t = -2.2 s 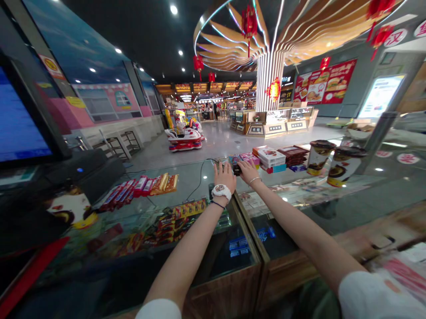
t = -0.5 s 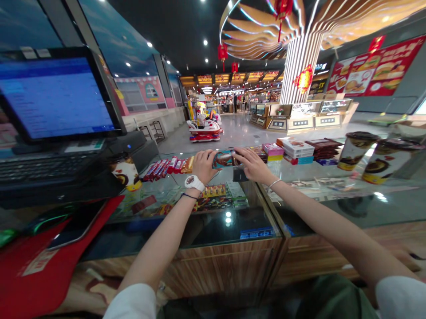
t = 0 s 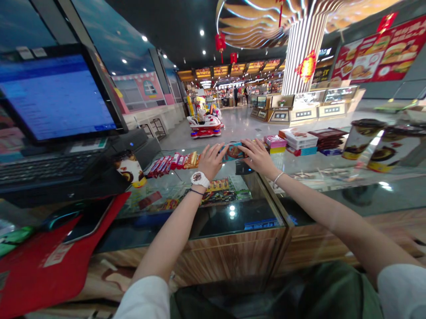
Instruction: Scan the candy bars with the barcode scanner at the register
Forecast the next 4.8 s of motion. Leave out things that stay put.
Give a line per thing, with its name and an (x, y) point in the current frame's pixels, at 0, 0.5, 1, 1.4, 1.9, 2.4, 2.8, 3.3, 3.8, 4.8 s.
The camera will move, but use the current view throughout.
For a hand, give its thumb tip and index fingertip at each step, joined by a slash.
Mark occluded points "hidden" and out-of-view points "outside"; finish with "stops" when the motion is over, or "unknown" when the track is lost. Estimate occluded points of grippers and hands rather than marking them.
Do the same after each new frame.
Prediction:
blue candy bar: (234, 151) (232, 150) (233, 149) (232, 149) (230, 153) (232, 150) (232, 151) (221, 152) (220, 152) (214, 154)
black barcode scanner: (244, 167) (244, 167) (244, 167) (244, 167) (244, 167) (244, 167) (244, 167) (245, 166) (242, 164) (234, 157)
left hand: (224, 162)/(228, 146) (222, 161)/(227, 146) (224, 161)/(227, 146) (224, 159)/(226, 149) (221, 157)/(225, 152) (223, 157)/(222, 151) (222, 158)/(223, 153) (212, 158)/(211, 156) (211, 159)/(211, 156) (207, 159)/(209, 157)
right hand: (244, 158)/(236, 148) (242, 159)/(234, 147) (244, 158)/(234, 153) (246, 156)/(235, 150) (244, 156)/(235, 148) (247, 153)/(241, 146) (247, 154)/(241, 145) (258, 165)/(242, 157) (252, 167)/(239, 160) (239, 165)/(242, 165)

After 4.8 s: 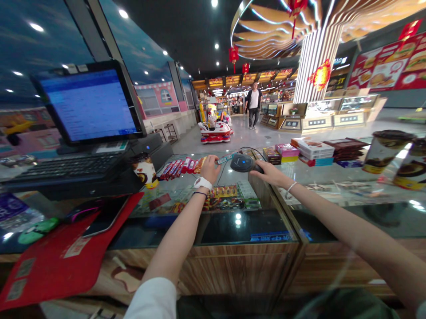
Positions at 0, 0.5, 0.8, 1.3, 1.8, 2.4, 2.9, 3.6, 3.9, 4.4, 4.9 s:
blue candy bar: (225, 159) (225, 160) (224, 160) (229, 157) (231, 158) (240, 161) (233, 163) (221, 162) (220, 166) (217, 167) (214, 167)
black barcode scanner: (244, 163) (244, 164) (244, 164) (250, 177) (258, 174) stops
left hand: (218, 164)/(219, 162) (217, 165)/(219, 163) (218, 165)/(219, 162) (219, 164)/(220, 161) (222, 164)/(224, 161) (227, 166)/(230, 163) (217, 161)/(219, 157) (211, 174)/(214, 168) (212, 176)/(213, 168) (210, 177)/(213, 170) (208, 176)/(209, 170)
right hand: (249, 172)/(253, 172) (248, 173)/(252, 172) (249, 174)/(250, 171) (260, 177)/(246, 172) (266, 174)/(253, 170) (254, 166)/(254, 153) (241, 175)/(237, 162) (220, 168)/(224, 162) (218, 171)/(222, 165) (218, 174)/(219, 168) (215, 176)/(215, 168)

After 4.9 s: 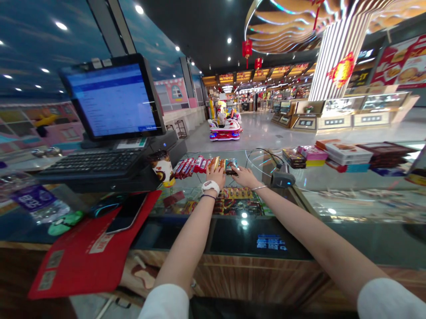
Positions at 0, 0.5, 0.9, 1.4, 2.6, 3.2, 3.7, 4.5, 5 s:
brown and tan candy bar: (293, 154) (293, 154) (293, 154) (293, 154) (293, 154) (297, 148) (271, 152) (261, 161) (263, 161)
left hand: (224, 175)/(225, 169) (226, 174)/(226, 165) (232, 172)/(232, 163) (280, 170)/(280, 160) (298, 163)/(296, 153) (292, 158)/(296, 147) (252, 163)/(256, 147) (248, 165)/(251, 161) (255, 167)/(255, 162)
right hand: (232, 176)/(232, 167) (233, 176)/(232, 163) (240, 174)/(235, 160) (291, 165)/(287, 153) (300, 163)/(292, 154) (305, 157)/(298, 149) (290, 159)/(281, 152) (276, 168)/(271, 158) (281, 164)/(275, 158)

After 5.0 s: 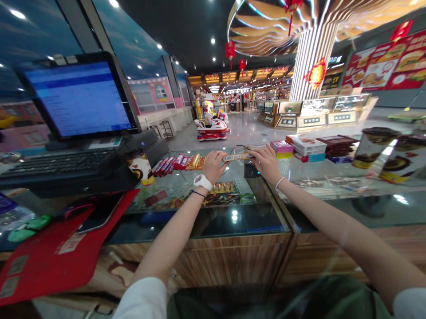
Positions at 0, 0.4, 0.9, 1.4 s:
brown and tan candy bar: (236, 157) (237, 157) (229, 154) (226, 156)
left hand: (229, 162)/(229, 158) (230, 162)/(229, 159) (221, 159)/(220, 156) (218, 161)/(218, 158)
right hand: (251, 158)/(246, 153) (251, 159)/(246, 152) (270, 156)/(260, 148) (266, 171)/(250, 162)

